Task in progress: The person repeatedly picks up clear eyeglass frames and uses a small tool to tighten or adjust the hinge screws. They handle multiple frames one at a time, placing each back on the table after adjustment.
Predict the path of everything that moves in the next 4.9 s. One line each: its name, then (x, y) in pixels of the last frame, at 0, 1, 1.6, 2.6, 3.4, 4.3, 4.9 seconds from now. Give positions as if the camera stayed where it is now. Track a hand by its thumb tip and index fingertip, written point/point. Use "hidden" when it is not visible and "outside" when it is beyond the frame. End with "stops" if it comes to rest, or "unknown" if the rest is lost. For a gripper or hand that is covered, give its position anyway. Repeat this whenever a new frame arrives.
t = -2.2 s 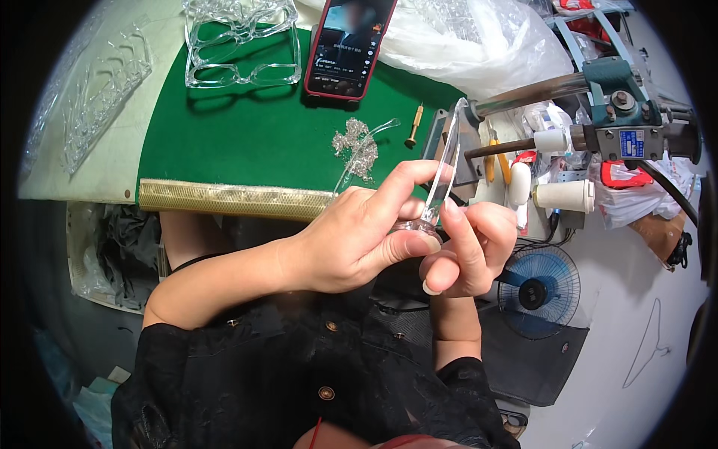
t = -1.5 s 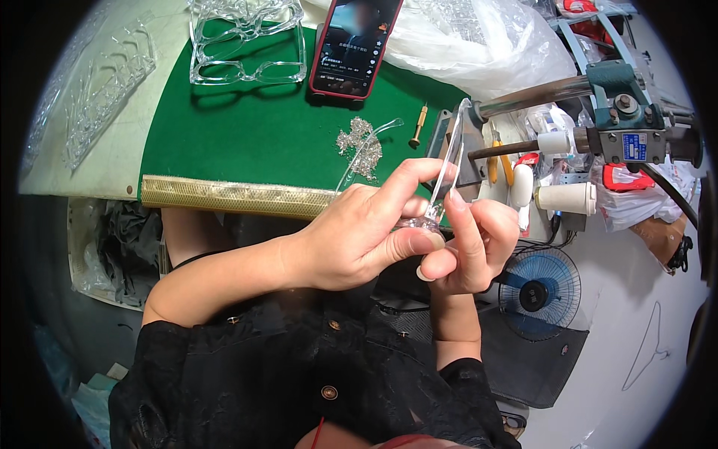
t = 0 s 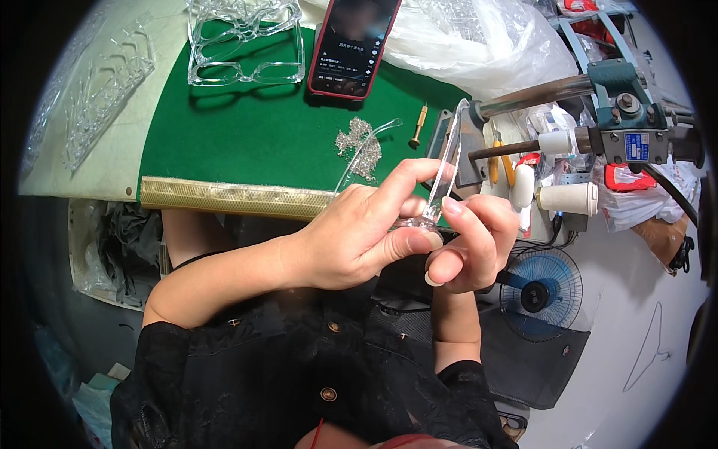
clear eyeglass frame: (422, 220) (538, 159) (517, 147) (73, 181) (92, 108) hidden hidden
stack of clear eyeglass frames: (109, 95) (109, 95) (109, 95) (109, 95) (118, 75) hidden hidden
press lever with red knob: (674, 193) (674, 193) (631, 261) hidden hidden hidden (665, 183)
left hand: (437, 245)/(436, 166) (517, 174)/(504, 163) (525, 171)/(511, 166) (56, 183)/(73, 167) (99, 124)/(100, 69) unknown
right hand: (420, 286)/(449, 201) (561, 165)/(557, 162) (642, 266)/(654, 249) (472, 190)/(485, 178) (448, 190)/(450, 186) (443, 200)/(443, 194) (439, 192)/(444, 184)

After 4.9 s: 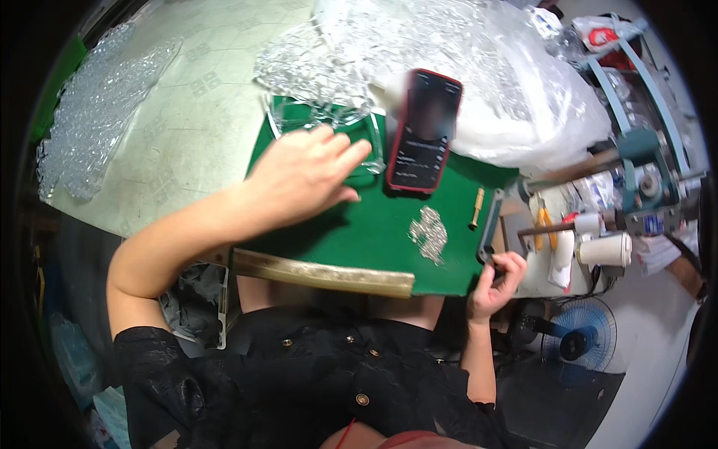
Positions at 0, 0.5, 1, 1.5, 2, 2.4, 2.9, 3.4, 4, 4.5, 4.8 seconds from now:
clear eyeglass frame: (328, 161) (308, 245) (372, 310) (374, 310) (376, 312) (382, 316) (383, 316) (379, 317) (376, 314) (373, 318) (422, 325)
left hand: (329, 170)/(346, 134) (294, 261)/(332, 232) (391, 329)/(394, 263) (395, 329)/(398, 255) (396, 332)/(404, 262) (401, 336)/(411, 266) (404, 337)/(415, 267) (402, 338)/(410, 266) (399, 335)/(402, 266) (388, 356)/(399, 265) (430, 351)/(457, 275)
right hand: (490, 266)/(495, 259) (434, 291)/(436, 263) (458, 271)/(458, 262) (454, 284)/(458, 268) (461, 275)/(458, 263) (458, 276)/(464, 270) (463, 270)/(465, 268) (459, 283)/(460, 273) (456, 271)/(462, 271) (455, 269)/(461, 269) (492, 276)/(490, 281)

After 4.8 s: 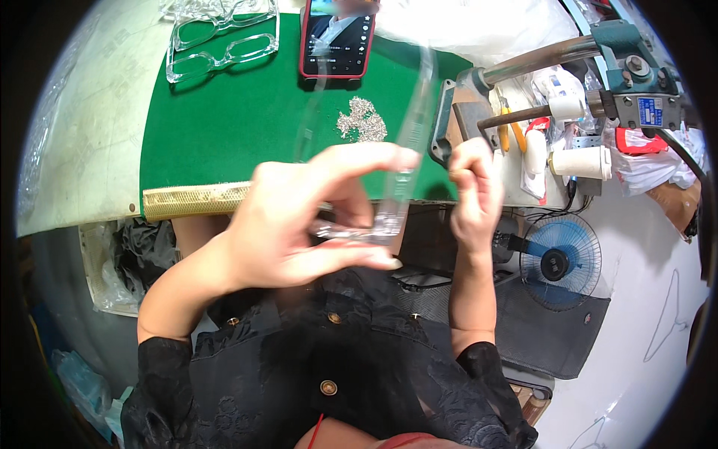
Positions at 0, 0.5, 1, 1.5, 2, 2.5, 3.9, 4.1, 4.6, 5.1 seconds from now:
clear eyeglass frame: (357, 231) (426, 226) (421, 226) (421, 226) (422, 221) (420, 221) (549, 116) (552, 115) (538, 124) (146, 169)
left hand: (378, 270)/(395, 152) (437, 252)/(463, 156) (434, 252)/(457, 160) (434, 251)/(454, 160) (438, 249)/(454, 157) (435, 247)/(454, 153) (532, 130)/(534, 126) (534, 130)/(536, 128) (503, 143)/(539, 112) (155, 117)/(148, 81)
right hand: (452, 170)/(451, 176) (445, 217)/(463, 206) (446, 218)/(459, 206) (447, 213)/(461, 203) (447, 216)/(461, 208) (459, 212)/(469, 201) (617, 144)/(616, 136) unknown

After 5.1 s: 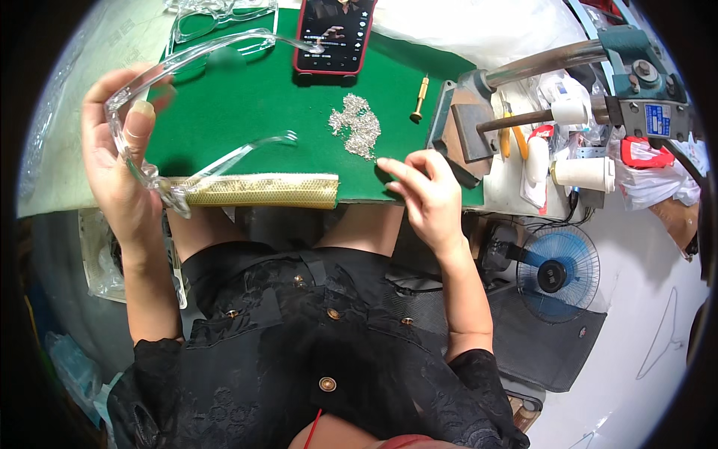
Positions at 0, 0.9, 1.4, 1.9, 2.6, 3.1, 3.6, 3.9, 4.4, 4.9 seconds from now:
clear eyeglass frame: (135, 157) (187, 159) (102, 184) (393, 223) (413, 224) (414, 224) (420, 215) (423, 218) stops
left hand: (144, 108)/(142, 74) (141, 179)/(244, 64) (115, 206)/(207, 61) (411, 264)/(418, 144) (429, 258)/(439, 157) (432, 258)/(444, 159) (443, 247)/(453, 164) (444, 243)/(452, 163) (442, 249)/(452, 155) (445, 258)/(449, 146)
right hand: (391, 187)/(390, 163) (400, 176)/(399, 169) (401, 180)/(409, 177) (439, 206)/(450, 197) (429, 213)/(447, 199) (430, 207)/(452, 195) (426, 209)/(455, 201) (423, 216)/(456, 203) (428, 219)/(457, 205) (440, 216)/(474, 197)

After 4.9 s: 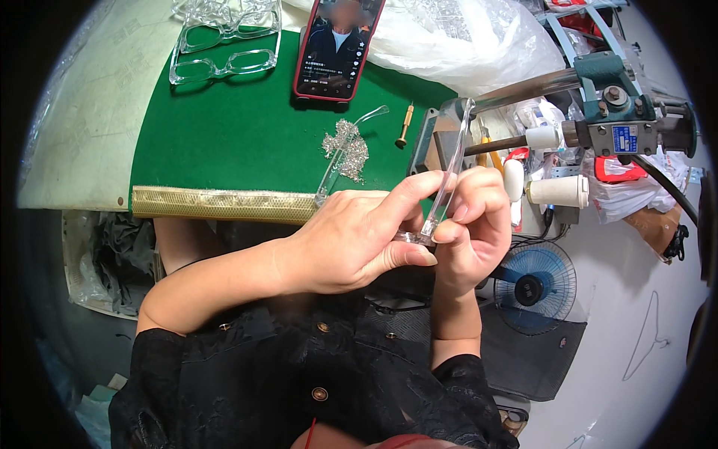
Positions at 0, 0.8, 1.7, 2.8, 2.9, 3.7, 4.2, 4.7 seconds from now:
clear eyeglass frame: (412, 237) (485, 185) (517, 146) (101, 128) stops
clear eyeglass frame: (223, 65) (223, 65) (223, 65) (223, 65) (223, 65) (183, 137) (243, 210) (227, 198)
left hand: (432, 267)/(434, 170) (475, 201)/(481, 164) (511, 164)/(496, 157) (81, 147)/(94, 159) (106, 138)/(112, 155) (194, 55)/(220, 78) (273, 229)/(272, 145) (264, 215)/(253, 137)
right hand: (427, 231)/(457, 213) (513, 192)/(498, 172) (648, 204)/(654, 182) (360, 224)/(362, 182) (361, 225)/(365, 183) (388, 190)/(384, 179) (373, 187)/(377, 180) (383, 182)/(382, 179)

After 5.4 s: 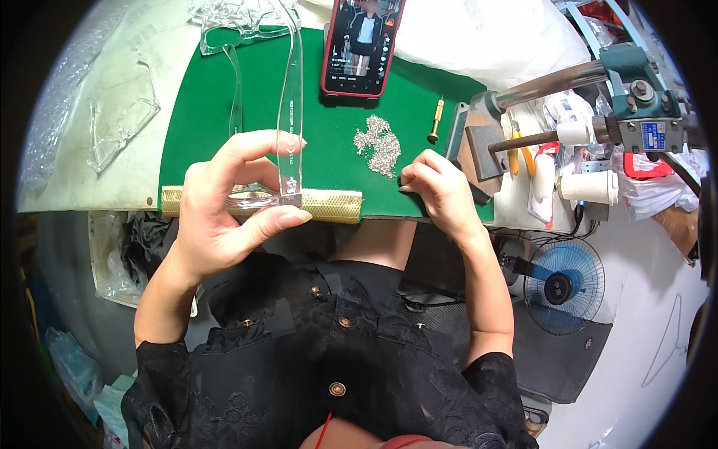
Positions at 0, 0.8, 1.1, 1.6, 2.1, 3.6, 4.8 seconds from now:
clear eyeglass frame: (265, 201) (418, 232) (430, 233) (430, 230) (429, 230) (432, 213) (432, 214)
left hand: (301, 220)/(290, 144) (425, 255)/(450, 165) (435, 254)/(463, 171) (434, 255)/(459, 171) (436, 256)/(465, 167) (443, 244)/(460, 161) (439, 245)/(457, 163)
right hand: (407, 187)/(409, 179) (457, 226)/(462, 217) (452, 235)/(464, 218) (446, 229)/(463, 215) (443, 229)/(467, 211) (448, 274)/(466, 188) (447, 283)/(463, 193)

